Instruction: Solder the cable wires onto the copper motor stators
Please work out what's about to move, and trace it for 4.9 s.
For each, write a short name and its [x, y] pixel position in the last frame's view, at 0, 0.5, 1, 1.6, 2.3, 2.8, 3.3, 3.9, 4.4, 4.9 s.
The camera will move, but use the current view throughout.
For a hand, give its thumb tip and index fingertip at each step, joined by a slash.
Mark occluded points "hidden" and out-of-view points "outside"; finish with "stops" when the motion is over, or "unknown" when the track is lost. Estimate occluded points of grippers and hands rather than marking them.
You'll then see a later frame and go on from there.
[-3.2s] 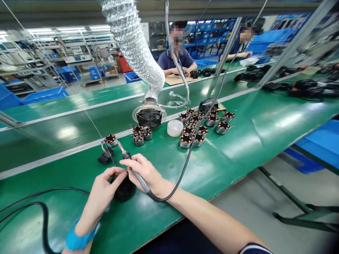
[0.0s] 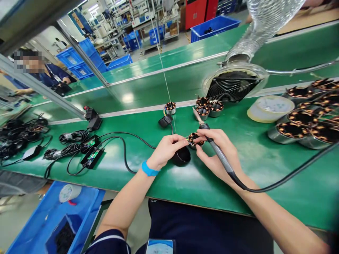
grey soldering iron: [216, 148] [217, 146] [257, 154] [252, 166] [257, 161] [252, 160] [255, 158] [219, 144] [204, 141] [210, 142]
thin solder wire: [165, 78] [163, 72] [164, 74] [164, 76] [164, 77] [164, 77] [164, 78] [164, 76] [160, 65] [160, 53]
right hand: [198, 143]/[195, 132] [200, 140]/[202, 130] [224, 136]/[216, 136] [220, 148]/[211, 150] [227, 144]/[216, 146] [221, 144]/[212, 147] [230, 143]/[218, 145] [204, 140]/[202, 126] [192, 143]/[192, 126] [196, 143]/[197, 127]

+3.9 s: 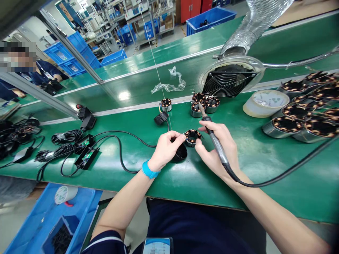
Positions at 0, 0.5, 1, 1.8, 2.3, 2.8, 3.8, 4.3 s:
grey soldering iron: [216, 141] [200, 138] [207, 139] [208, 138] [207, 136] [208, 135] [206, 137] [206, 138]
copper motor stator: [193, 138] [192, 137] [195, 136] [195, 136] [196, 134] stops
thin solder wire: [157, 71] [153, 59] [152, 45] [139, 37] [139, 11] [138, 15] [141, 12] [143, 20]
left hand: [187, 135]/[185, 140] [186, 135]/[184, 140] [184, 143]/[182, 142] [187, 128]/[178, 127] [204, 136]/[183, 137] [194, 139]/[183, 140] [198, 144]/[180, 142] [209, 136]/[190, 144]
right hand: [200, 137]/[198, 123] [189, 140]/[188, 123] [193, 141]/[193, 124] [192, 142]/[197, 122] [195, 141]/[197, 121] [201, 139]/[200, 119] [199, 139]/[197, 120] [201, 140]/[197, 121]

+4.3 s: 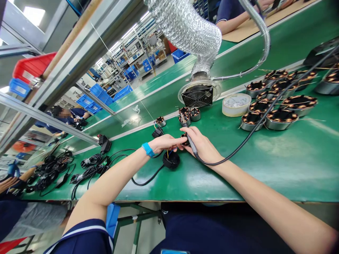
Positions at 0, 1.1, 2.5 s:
grey soldering iron: [191, 143] [185, 139] [190, 144]
thin solder wire: [129, 85] [124, 88] [138, 92]
left hand: [189, 140]/[182, 150] [182, 148]/[177, 152] [178, 149]/[177, 153]
right hand: [189, 145]/[180, 131] [186, 143]/[177, 133] [182, 147]/[178, 133]

